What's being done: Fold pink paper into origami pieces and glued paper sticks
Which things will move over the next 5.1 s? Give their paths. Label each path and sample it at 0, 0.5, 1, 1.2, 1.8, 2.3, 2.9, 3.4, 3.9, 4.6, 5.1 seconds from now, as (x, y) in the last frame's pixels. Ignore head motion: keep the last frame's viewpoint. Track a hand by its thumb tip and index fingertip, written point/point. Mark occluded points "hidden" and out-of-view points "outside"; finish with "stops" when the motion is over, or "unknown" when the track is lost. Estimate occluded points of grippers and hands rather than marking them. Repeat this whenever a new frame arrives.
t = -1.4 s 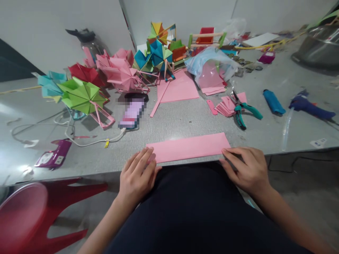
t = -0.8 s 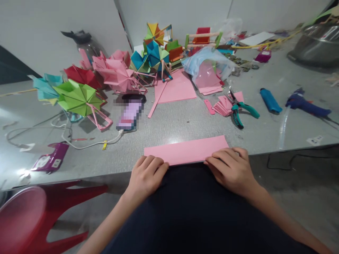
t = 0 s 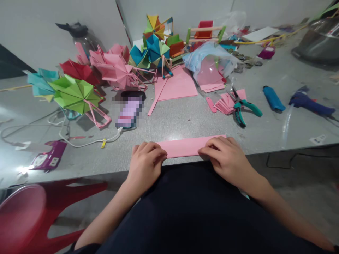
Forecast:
left hand: (162, 154)/(166, 156) (188, 170)/(190, 153) (157, 169)/(159, 155) (154, 165)/(154, 160) (150, 161)/(150, 165) (151, 152)/(154, 155) (190, 169)/(188, 148) (152, 173)/(152, 154) (176, 167)/(179, 156) (165, 159)/(164, 160) (164, 150)/(162, 154)
right hand: (208, 151)/(201, 155) (200, 163)/(185, 153) (215, 165)/(209, 150) (221, 160)/(218, 157) (222, 153)/(222, 157) (226, 151)/(214, 154) (193, 162)/(188, 154) (220, 156)/(218, 151) (213, 156)/(214, 151) (212, 155)/(208, 160) (212, 151)/(208, 155)

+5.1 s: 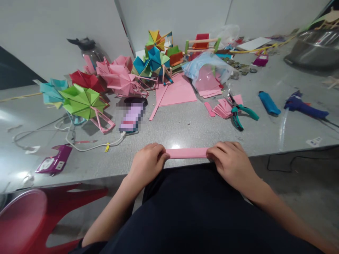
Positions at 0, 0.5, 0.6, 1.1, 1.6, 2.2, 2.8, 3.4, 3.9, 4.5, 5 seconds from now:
folded pink paper strip: (185, 153) (185, 154) (186, 154) (185, 155) (189, 150) (187, 158) (185, 155) (187, 155) (187, 155) (186, 162) (185, 159)
left hand: (166, 153)/(164, 157) (179, 171)/(180, 156) (184, 174)/(182, 156) (162, 173)/(160, 158) (182, 164)/(187, 153) (171, 165)/(172, 166) (168, 155)/(168, 158) (179, 167)/(181, 157) (172, 172)/(173, 158) (157, 165)/(157, 169) (157, 161)/(155, 165)
right hand: (211, 153)/(208, 158) (205, 163)/(197, 158) (199, 165)/(192, 159) (210, 164)/(207, 156) (189, 164)/(189, 155) (206, 163)/(201, 163) (205, 154)/(199, 158) (197, 169)/(194, 155) (195, 169)/(188, 157) (220, 160)/(215, 160) (219, 152)/(214, 156)

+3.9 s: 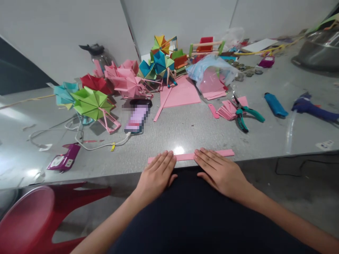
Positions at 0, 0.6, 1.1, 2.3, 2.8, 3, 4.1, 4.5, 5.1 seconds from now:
folded pink paper strip: (191, 156) (190, 163) (189, 160) (175, 155) (171, 131) (173, 132) (180, 127) (184, 119) (196, 100)
left hand: (175, 172)/(177, 158) (161, 165)/(161, 169) (161, 161)/(159, 165) (188, 147)/(183, 158) (183, 116)/(180, 127) (184, 119)/(181, 129) (187, 125)/(183, 131) (187, 125)/(183, 133) (189, 126)/(182, 135)
right hand: (199, 171)/(192, 158) (224, 162)/(220, 162) (223, 154)/(218, 158) (200, 131)/(201, 136) (184, 94)/(189, 100) (176, 108)/(183, 117) (184, 97)/(189, 108) (184, 96)/(190, 106) (192, 89)/(201, 97)

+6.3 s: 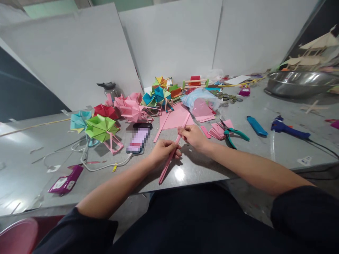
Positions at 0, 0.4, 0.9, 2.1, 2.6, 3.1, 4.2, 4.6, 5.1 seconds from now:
folded pink paper strip: (176, 145) (170, 152) (169, 153) (164, 157) (165, 156) (166, 156) (163, 160) stops
dark blue hot glue gun: (288, 128) (288, 128) (288, 128) (288, 128) (288, 128) (280, 112) (188, 134) stops
left hand: (181, 141)/(180, 150) (181, 140)/(178, 150) (179, 141)/(177, 150) (176, 143)/(176, 149) (174, 144)/(176, 148) stops
right hand: (174, 127)/(181, 136) (177, 124)/(183, 131) (183, 117)/(189, 122) (177, 134)/(179, 132) (288, 113)/(286, 107) (280, 110)/(273, 118) (192, 134)/(195, 142) (190, 137)/(194, 145) (187, 137)/(196, 146)

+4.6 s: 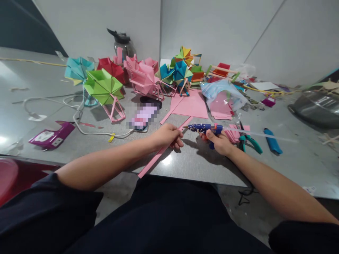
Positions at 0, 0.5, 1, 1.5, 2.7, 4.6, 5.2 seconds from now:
folded pink paper strip: (166, 145) (167, 145) (167, 145) (166, 145) (166, 137) (160, 155) (164, 156)
dark blue hot glue gun: (208, 129) (208, 128) (211, 126) (214, 123) (210, 125) (308, 153) (308, 153)
left hand: (181, 134)/(183, 137) (181, 133)/(183, 137) (180, 135)/(182, 137) (180, 133)/(182, 137) (179, 129)/(180, 131) (172, 156)/(174, 161) (176, 158)/(181, 161)
right hand: (206, 130)/(203, 140) (204, 129)/(206, 142) (206, 127)/(208, 139) (209, 124)/(211, 137) (208, 130)/(208, 122) (294, 150)/(283, 141) (185, 173)/(186, 159)

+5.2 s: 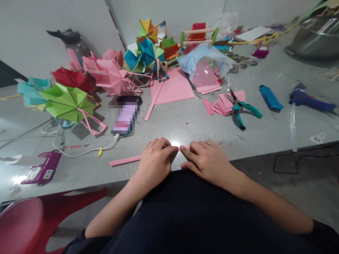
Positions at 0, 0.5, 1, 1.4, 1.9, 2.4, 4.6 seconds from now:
folded pink paper strip: (156, 155) (157, 156) (155, 171) (155, 163) (156, 151) (166, 136) (186, 141)
left hand: (170, 152)/(176, 153) (182, 162)/(180, 153) (190, 169)/(185, 165) unknown
right hand: (181, 164)/(181, 149) (191, 160)/(191, 150) (200, 164)/(198, 158) (213, 152)/(212, 154) (181, 157)/(184, 165) (182, 154)/(185, 160) unknown

